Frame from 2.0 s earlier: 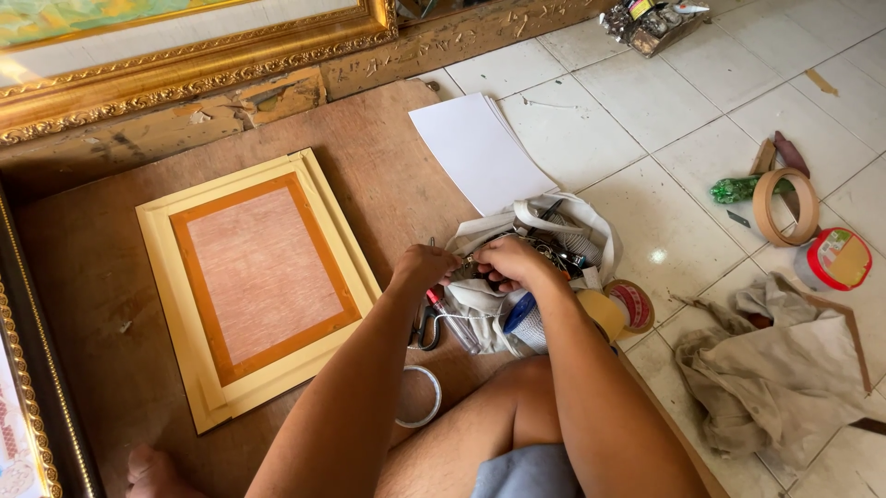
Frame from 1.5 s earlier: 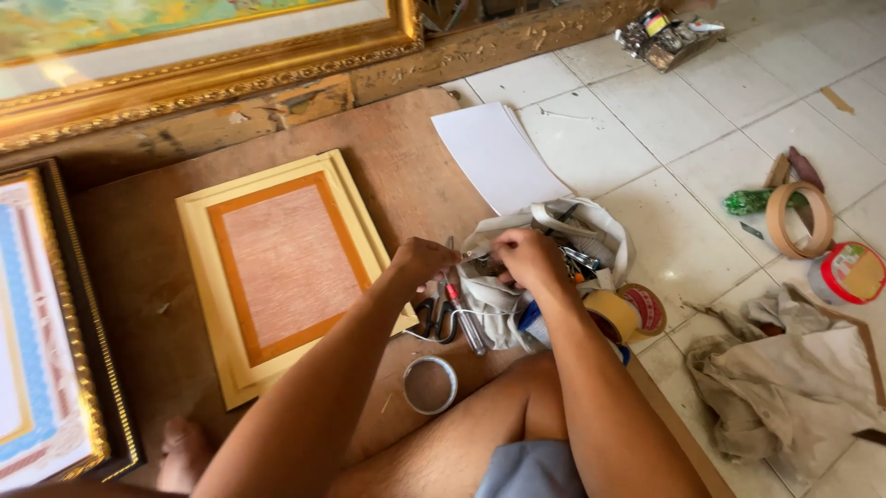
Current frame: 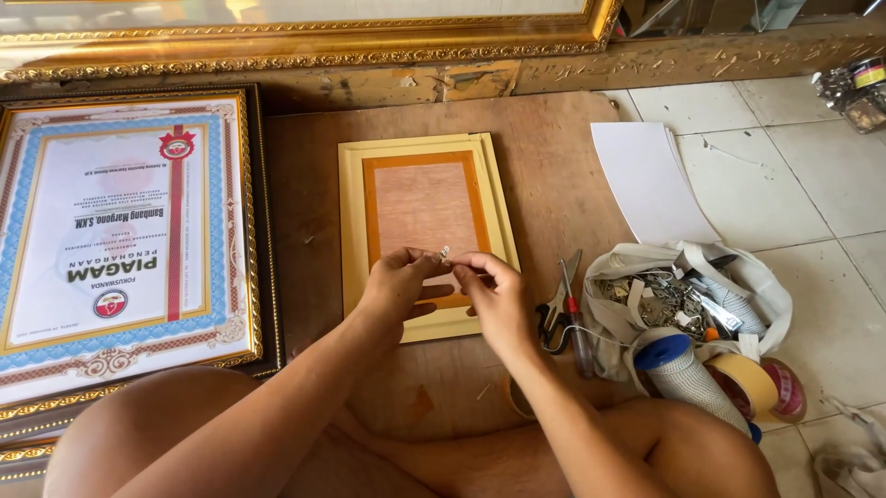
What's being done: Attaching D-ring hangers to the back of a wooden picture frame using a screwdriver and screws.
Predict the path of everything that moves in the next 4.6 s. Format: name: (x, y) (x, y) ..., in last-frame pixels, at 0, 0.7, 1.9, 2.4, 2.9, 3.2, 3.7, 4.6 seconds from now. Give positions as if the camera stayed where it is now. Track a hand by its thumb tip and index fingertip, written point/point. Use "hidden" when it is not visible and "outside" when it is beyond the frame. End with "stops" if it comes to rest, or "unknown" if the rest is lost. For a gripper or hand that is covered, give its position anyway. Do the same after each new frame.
small metal D-ring hanger: (444, 255) (460, 269) stops
left hand: (435, 257)/(436, 262) (446, 273)/(444, 280) (446, 271)/(444, 272) (449, 271)/(451, 268) stops
right hand: (457, 269)/(452, 262) (474, 273)/(473, 251) (466, 269)/(467, 254) (468, 267)/(465, 250) (469, 272)/(466, 259) (473, 269)/(470, 254) (472, 269)/(473, 259) (467, 270)/(469, 270)

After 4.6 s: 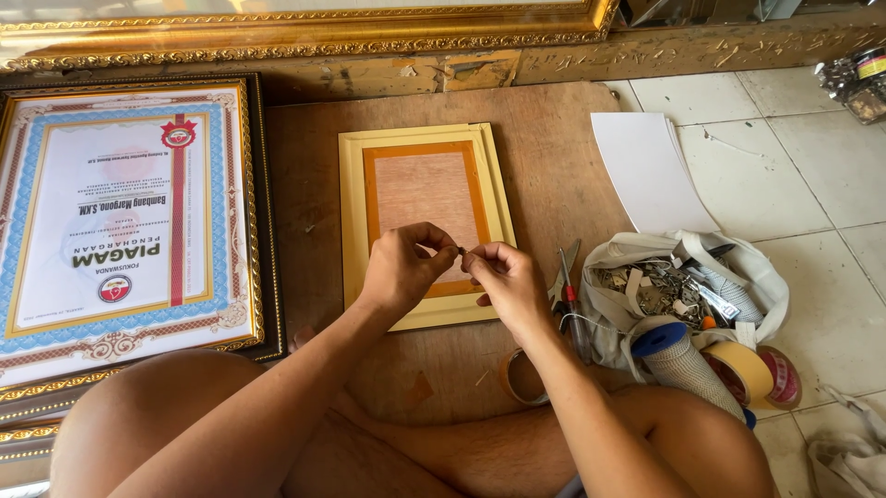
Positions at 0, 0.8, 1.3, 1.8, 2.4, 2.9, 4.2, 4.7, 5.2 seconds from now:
small metal D-ring hanger: (461, 252) (462, 261) (465, 270) (464, 267) (462, 264) (471, 255) (464, 261) (499, 306) hidden
left hand: (451, 258)/(450, 256) (452, 262)/(447, 262) (451, 276)/(449, 271) (470, 283)/(457, 271) (450, 265)/(449, 266) (466, 263)/(479, 247) (459, 271)/(458, 260) (494, 310)/(499, 305) (608, 300)/(618, 290)
right hand: (464, 259)/(466, 259) (468, 266)/(457, 250) (466, 273)/(460, 266) (459, 271)/(463, 275) (462, 268)/(462, 269) (478, 253)/(471, 260) (465, 270)/(461, 271) (655, 245)/(645, 233) (628, 291)/(617, 293)

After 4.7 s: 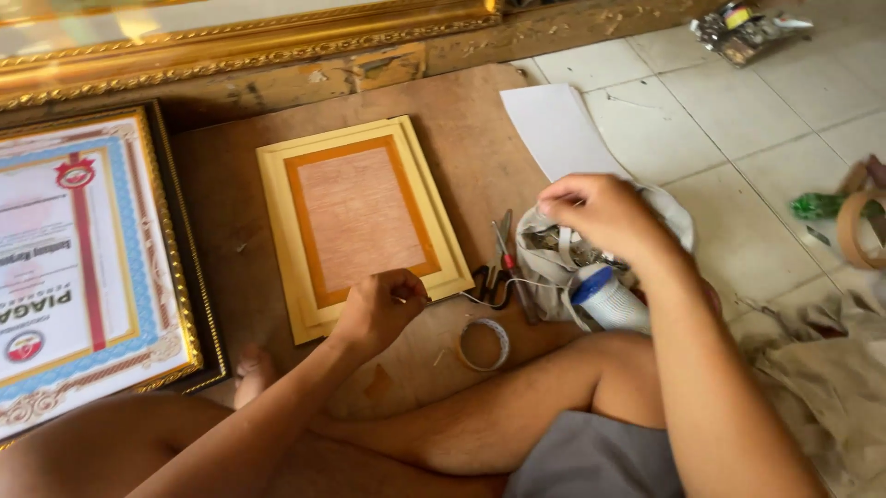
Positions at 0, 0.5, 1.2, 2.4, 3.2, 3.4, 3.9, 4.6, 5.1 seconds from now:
small metal D-ring hanger: (425, 300) hidden hidden (540, 253) (535, 252) (535, 252) (419, 255) (413, 241) (410, 245)
left hand: (420, 305)/(425, 299) (528, 272)/(535, 260) (557, 255)/(573, 241) (534, 253)/(546, 249) (525, 253)/(533, 247) (526, 253)/(533, 248) (414, 262)/(415, 251) (409, 248)/(411, 240) (400, 258)/(405, 249)
right hand: (546, 212)/(539, 203) (546, 259)/(539, 263) (584, 226)/(577, 222) (580, 246)/(574, 250) (568, 255)/(556, 248) (561, 246)/(554, 250) (560, 249)/(560, 257) (442, 273)/(444, 268) (435, 274)/(415, 242)

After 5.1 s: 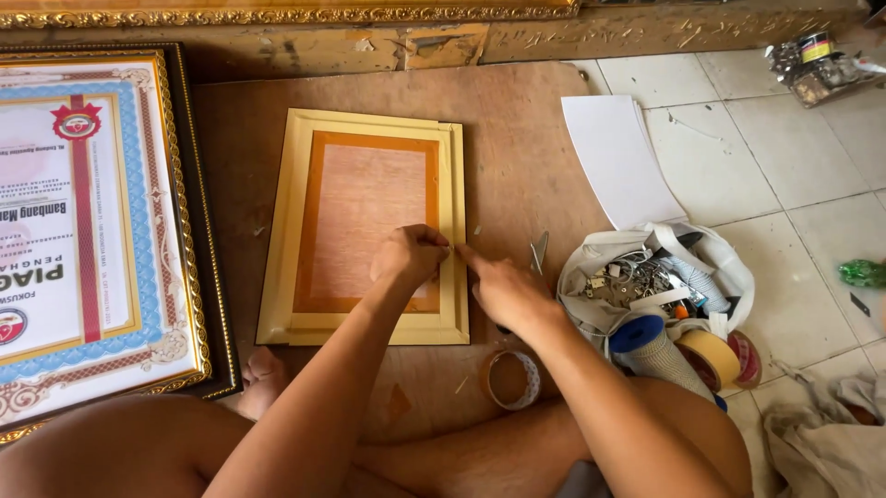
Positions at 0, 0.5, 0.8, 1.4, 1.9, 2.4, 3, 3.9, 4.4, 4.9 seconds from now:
left hand: (436, 260)/(443, 250) (448, 260)/(451, 252) (451, 263)/(453, 254) (452, 261)/(455, 250) stops
right hand: (478, 289)/(460, 248) (477, 258)/(472, 254) (472, 257)/(466, 246) (470, 256)/(470, 249) (465, 255)/(466, 247) (471, 251)/(475, 254) (468, 258)/(470, 251) (469, 259)/(471, 262) (470, 260)/(473, 253) (467, 250)/(479, 267)

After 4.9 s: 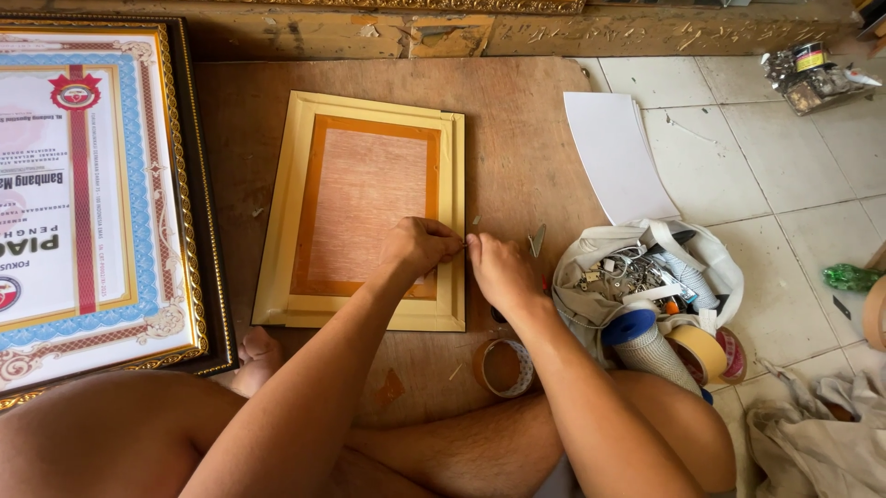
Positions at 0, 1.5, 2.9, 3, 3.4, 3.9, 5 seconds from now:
screwdriver with clear handle and red collar: hidden (526, 233) (510, 231) (508, 232) (507, 232) (503, 233) (537, 216)
right hand: (466, 242)/(478, 260) (543, 243)/(529, 222) (519, 240)/(506, 221) (518, 241)/(504, 223) (517, 242)/(503, 225) (516, 239)/(502, 225) (557, 226)/(552, 205)

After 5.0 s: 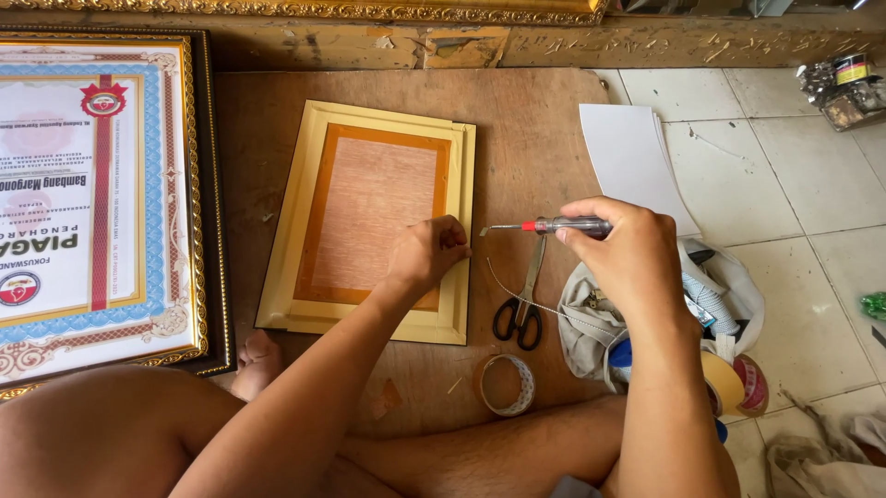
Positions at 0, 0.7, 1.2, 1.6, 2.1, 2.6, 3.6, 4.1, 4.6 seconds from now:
screwdriver with clear handle and red collar: (548, 225) (552, 229) (535, 284) (533, 282) (534, 282) (532, 277) (529, 267) stops
small metal D-ring hanger: (467, 248) (475, 244) (480, 244) (485, 241) (493, 240) (491, 233) (488, 228) stops
left hand: (464, 256)/(461, 248) (478, 255)/(477, 238) (485, 255)/(470, 234) (488, 252)/(478, 233) (491, 247)/(487, 236) (490, 244)/(489, 232) (489, 237)/(487, 231) (488, 231)/(485, 229) (489, 227)/(489, 225)
right hand: (568, 236)/(564, 215) (576, 210)/(588, 190) (488, 248)/(490, 237) (493, 244)/(495, 233) (502, 237)/(502, 229) (496, 233)/(500, 221) (495, 240)/(499, 225) (491, 235)/(497, 219) (494, 233)/(496, 218)

